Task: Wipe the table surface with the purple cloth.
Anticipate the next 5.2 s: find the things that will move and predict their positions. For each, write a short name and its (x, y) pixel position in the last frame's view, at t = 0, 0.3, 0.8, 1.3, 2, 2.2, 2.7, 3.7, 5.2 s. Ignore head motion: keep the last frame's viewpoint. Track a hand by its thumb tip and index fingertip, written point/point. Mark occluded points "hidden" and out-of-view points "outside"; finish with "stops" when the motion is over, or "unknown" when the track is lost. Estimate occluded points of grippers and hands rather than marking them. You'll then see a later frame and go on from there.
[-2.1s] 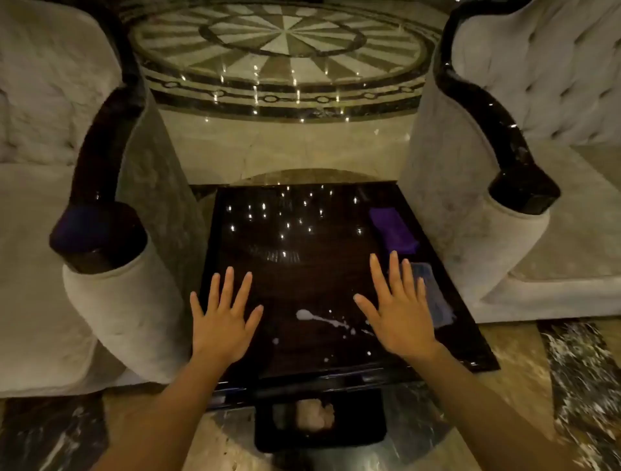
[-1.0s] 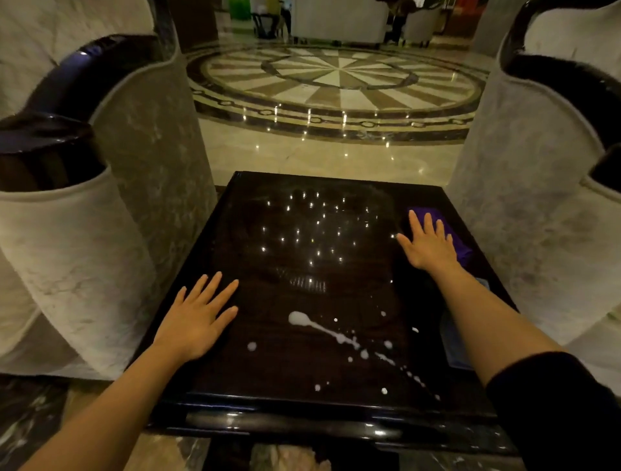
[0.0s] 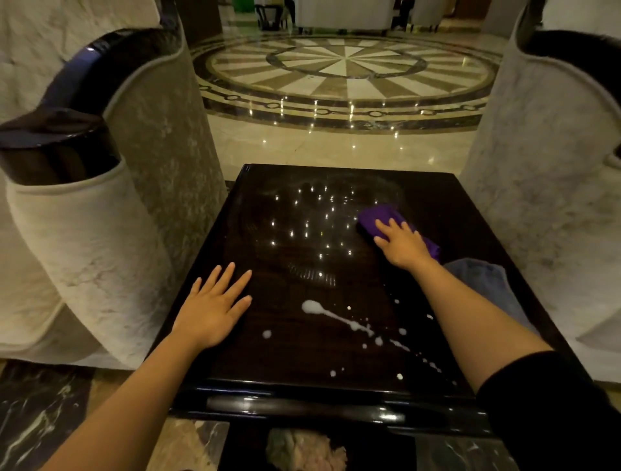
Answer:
purple cloth: (396, 231) (358, 250) (302, 297) (297, 384) (382, 313) (407, 266) (402, 279) (326, 382) (406, 355)
left hand: (246, 295)/(240, 263) (244, 295)/(245, 267) (237, 307)/(236, 279) stops
right hand: (374, 237)/(376, 219) (341, 256)/(338, 236) (295, 314)/(279, 290) (295, 401)/(270, 378) (391, 279)/(370, 261) (416, 245)/(402, 227) (389, 277)/(386, 253) (313, 389)/(303, 346) (390, 351)/(398, 314)

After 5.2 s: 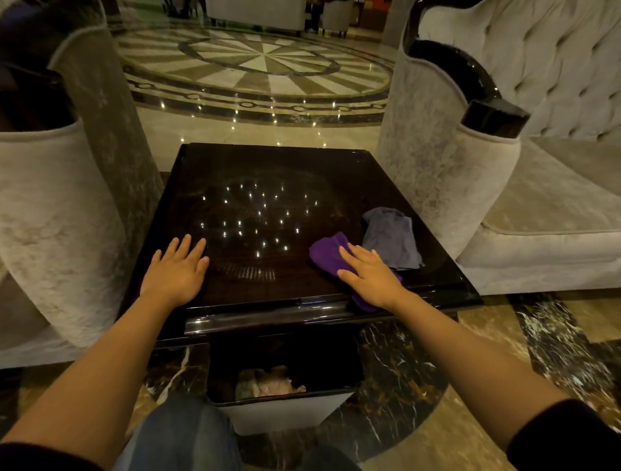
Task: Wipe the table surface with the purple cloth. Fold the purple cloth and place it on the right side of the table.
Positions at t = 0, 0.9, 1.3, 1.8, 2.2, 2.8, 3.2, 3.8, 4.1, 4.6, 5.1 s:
purple cloth: (347, 269) (275, 295) (265, 315) (295, 292) (297, 290) (304, 312) (304, 333) (302, 197) (290, 209) (283, 259) (280, 257)
left hand: (204, 256)/(199, 235) (204, 256)/(200, 235) (215, 252)/(211, 239) (279, 268)/(280, 256) (261, 273)/(258, 254) (265, 295)/(264, 287) (268, 311)/(265, 305) (254, 164)/(252, 146) (244, 206)/(244, 187) (250, 247)/(248, 231) (257, 249)/(259, 227)
right hand: (336, 269)/(339, 245) (269, 310)/(262, 277) (265, 307)/(248, 279) (300, 305)/(285, 251) (337, 272)/(330, 255) (336, 289)/(330, 279) (334, 304)/(329, 296) (340, 156)/(342, 145) (327, 210)/(326, 199) (313, 247)/(308, 223) (293, 277)/(271, 248)

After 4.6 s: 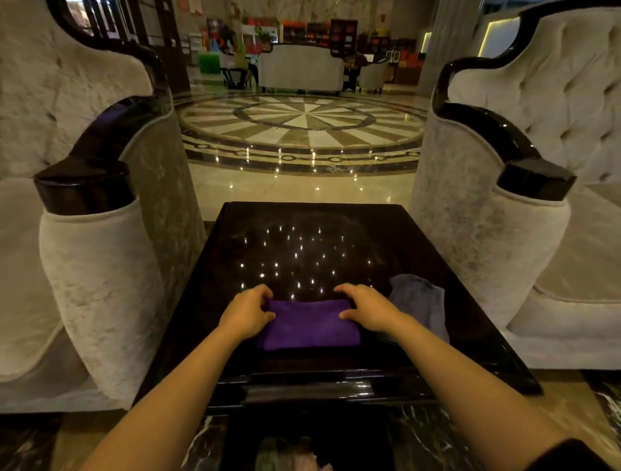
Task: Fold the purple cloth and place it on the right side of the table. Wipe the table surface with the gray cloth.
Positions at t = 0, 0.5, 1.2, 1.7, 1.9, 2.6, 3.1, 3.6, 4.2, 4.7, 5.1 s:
purple cloth: (308, 324) (303, 324) (383, 226) (393, 236) (397, 239) stops
gray cloth: (419, 306) (419, 306) (419, 306) (419, 306) (419, 306) (405, 309) (360, 317) (280, 380) (397, 283) (336, 270) (284, 304)
left hand: (275, 312)/(273, 294) (281, 314)/(284, 290) (272, 285)/(267, 264) (271, 290)/(267, 270) (272, 290)/(268, 270) (257, 298)/(254, 275) (240, 319)/(239, 296) stops
right hand: (338, 313)/(334, 286) (316, 347)/(295, 313) (384, 226)/(376, 225) (386, 240)/(398, 232) (392, 246)/(405, 233) (384, 300)/(402, 276) (348, 315)/(341, 287) (271, 379)/(240, 362) (382, 285)/(385, 261) (318, 272)/(317, 252) (274, 316)/(255, 301)

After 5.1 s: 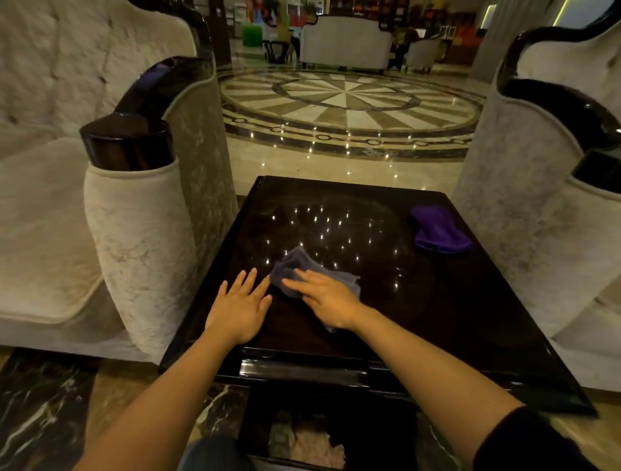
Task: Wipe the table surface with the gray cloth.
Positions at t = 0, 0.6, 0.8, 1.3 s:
gray cloth: (314, 283) (340, 336) (434, 272) (463, 296)
right hand: (302, 294)/(284, 276) (362, 329)/(335, 322) (451, 273)/(427, 253) (434, 295)/(439, 273)

